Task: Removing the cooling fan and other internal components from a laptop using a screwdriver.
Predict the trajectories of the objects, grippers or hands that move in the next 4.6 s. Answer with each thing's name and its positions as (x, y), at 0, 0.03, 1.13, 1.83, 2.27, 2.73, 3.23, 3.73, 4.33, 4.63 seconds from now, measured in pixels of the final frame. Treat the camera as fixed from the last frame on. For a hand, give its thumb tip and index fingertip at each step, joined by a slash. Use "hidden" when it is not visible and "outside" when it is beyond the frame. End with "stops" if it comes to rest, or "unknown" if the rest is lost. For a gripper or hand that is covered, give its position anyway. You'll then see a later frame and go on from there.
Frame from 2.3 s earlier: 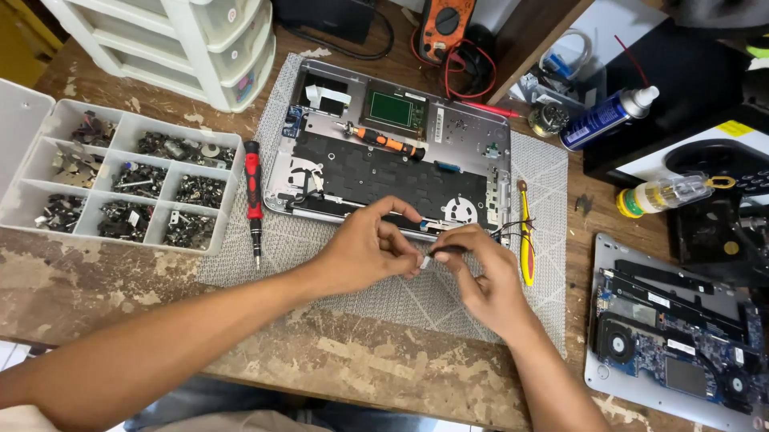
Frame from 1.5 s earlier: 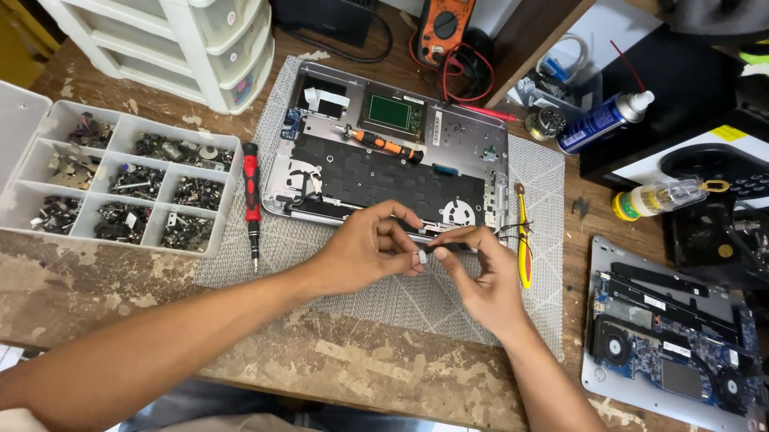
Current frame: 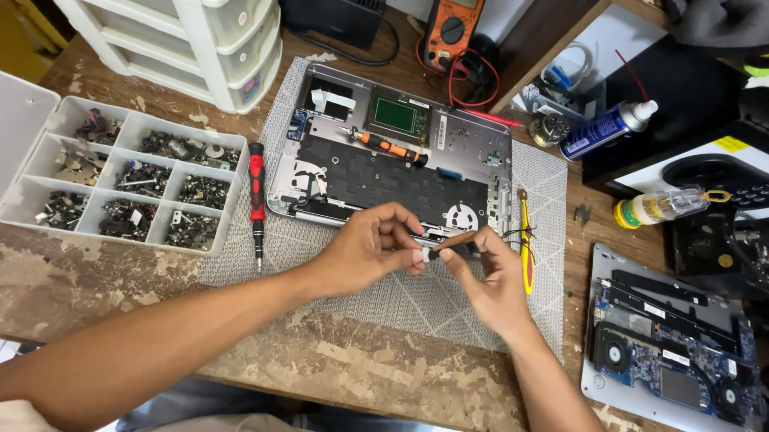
small black plastic strip: (454, 250) (455, 251) (457, 259) (462, 256) (446, 263) (451, 257) (458, 257) (464, 257) (456, 260) (455, 261)
left hand: (418, 260)/(423, 236) (418, 260)/(423, 236) (419, 257)/(420, 235) (418, 260)/(420, 240) (413, 254)/(430, 241) (414, 254)/(431, 247) (414, 253)/(424, 245) (418, 257)/(424, 247) (417, 261)/(425, 252) (418, 264)/(430, 255)
right hand: (450, 257)/(454, 256) (451, 257)/(455, 256) (445, 261)/(449, 263) (450, 259)/(456, 259) (438, 269)/(443, 267) (441, 262)/(446, 262) (448, 261)/(452, 263) (452, 258)/(458, 262) (444, 259)/(446, 264) (446, 263)/(448, 265)

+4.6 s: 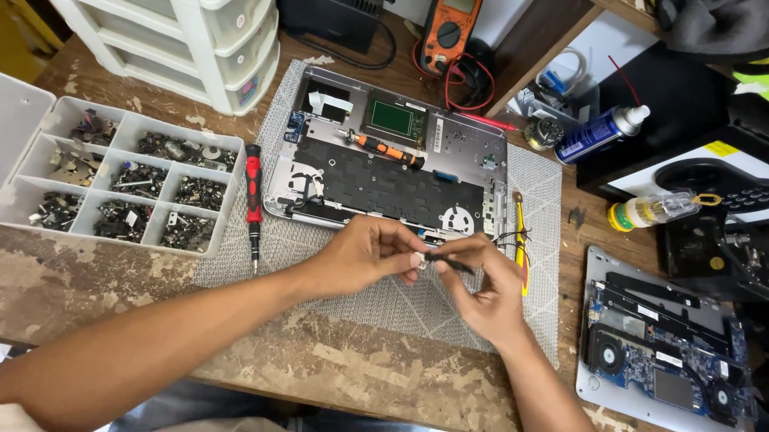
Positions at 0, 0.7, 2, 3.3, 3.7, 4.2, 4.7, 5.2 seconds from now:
left hand: (415, 266)/(427, 257) (414, 265)/(421, 234) (420, 272)/(421, 247) (421, 278)/(424, 258) stops

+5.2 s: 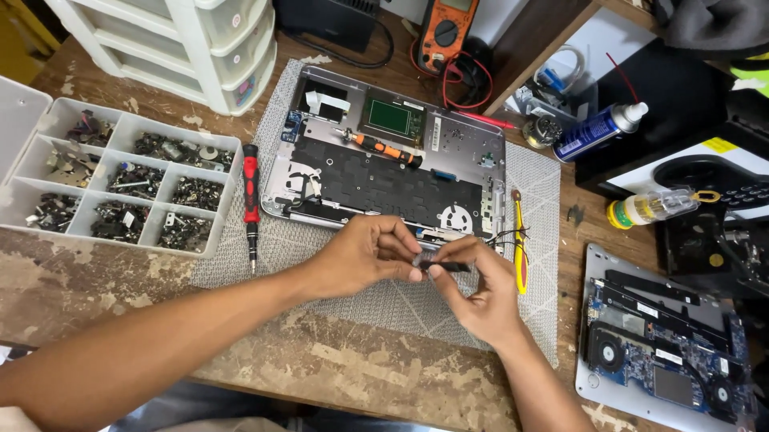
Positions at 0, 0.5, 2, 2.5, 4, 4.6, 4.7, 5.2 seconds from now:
small black plastic strip: (447, 266) (447, 264) (536, 248) (511, 267) stops
small silver metal bracket: (418, 260) (420, 260) (409, 256) (408, 255) hidden (322, 234) stops
left hand: (417, 278)/(419, 255) (419, 281)/(419, 256) (398, 265)/(415, 254) (391, 262)/(412, 236) (259, 223)/(272, 192) (266, 224)/(275, 206) (275, 233)/(284, 207) (385, 298)/(397, 280)
right hand: (436, 270)/(439, 267) (436, 270)/(438, 265) (524, 251)/(521, 225) (494, 282)/(500, 261) (326, 184)/(335, 156) (303, 227)/(297, 212) (314, 233)/(306, 216) (520, 289)/(526, 275)

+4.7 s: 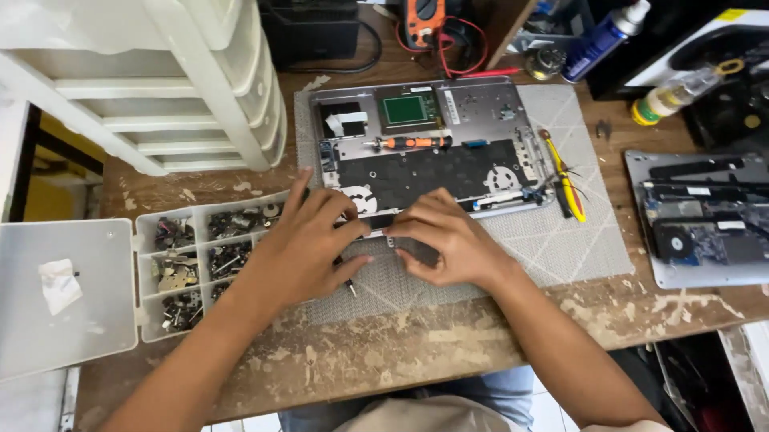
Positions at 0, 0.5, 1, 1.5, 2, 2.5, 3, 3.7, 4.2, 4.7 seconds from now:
small black plastic strip: (564, 202) (564, 202) (563, 211) (562, 223) (394, 199) (377, 197) (387, 200) (382, 212) (377, 216) (373, 208)
left hand: (363, 261)/(361, 237) (472, 277)/(477, 258) (564, 238)/(592, 215) (517, 247)/(528, 232) (355, 235)/(359, 212) (340, 251)/(338, 250) (344, 254)/(342, 256) stops
right hand: (400, 250)/(387, 238) (584, 222)/(586, 208) (552, 223)/(558, 202) (569, 242)/(571, 219) (395, 210)/(384, 197) (356, 198)/(351, 192) (369, 206)/(369, 200) (361, 215)/(364, 212) (356, 224)/(354, 218) (351, 214)/(346, 209)

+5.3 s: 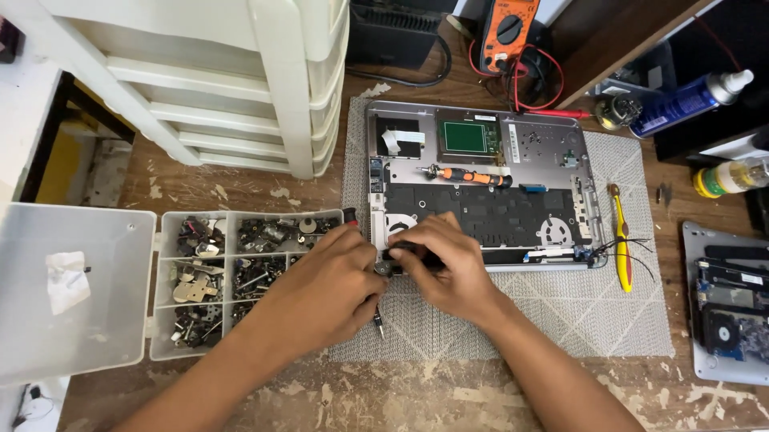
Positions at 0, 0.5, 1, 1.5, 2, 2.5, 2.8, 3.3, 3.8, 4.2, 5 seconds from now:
small black plastic strip: (417, 252) (408, 260) (417, 236) (408, 255) (424, 250) (420, 259) (419, 259) (416, 261) (417, 253) (408, 257) (407, 259)
right hand: (392, 253)/(390, 244) (386, 256)/(379, 254) (398, 238)/(395, 231) (387, 255)/(384, 255) (403, 251)/(399, 246) (411, 250)/(402, 255) (406, 251)/(401, 257) (408, 251)/(398, 260) (400, 255)/(394, 252) (401, 244)/(385, 250) (396, 253)/(384, 257)

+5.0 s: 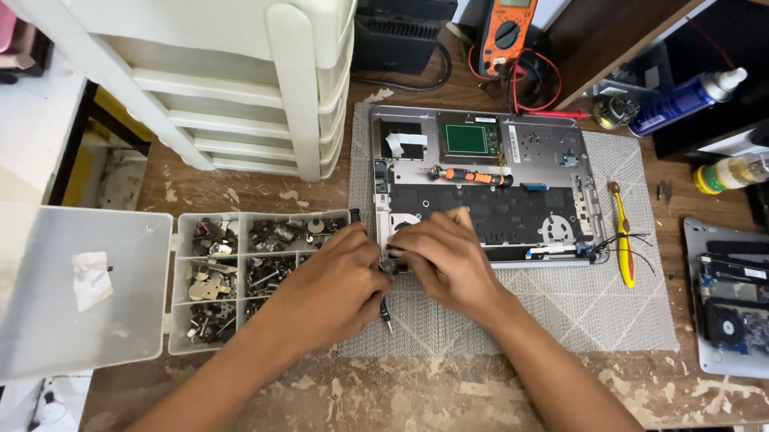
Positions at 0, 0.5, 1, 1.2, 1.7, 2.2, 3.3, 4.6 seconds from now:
small black plastic strip: (413, 257) (411, 258) (420, 256) (421, 253) (421, 251) (409, 254) (428, 255) (429, 260)
right hand: (402, 251)/(391, 255) (414, 245)/(396, 254) (408, 260)/(395, 259) (413, 251)/(397, 250) (411, 245)/(398, 244) (405, 246)/(390, 252) (410, 257)/(406, 247) (410, 259)/(406, 259)

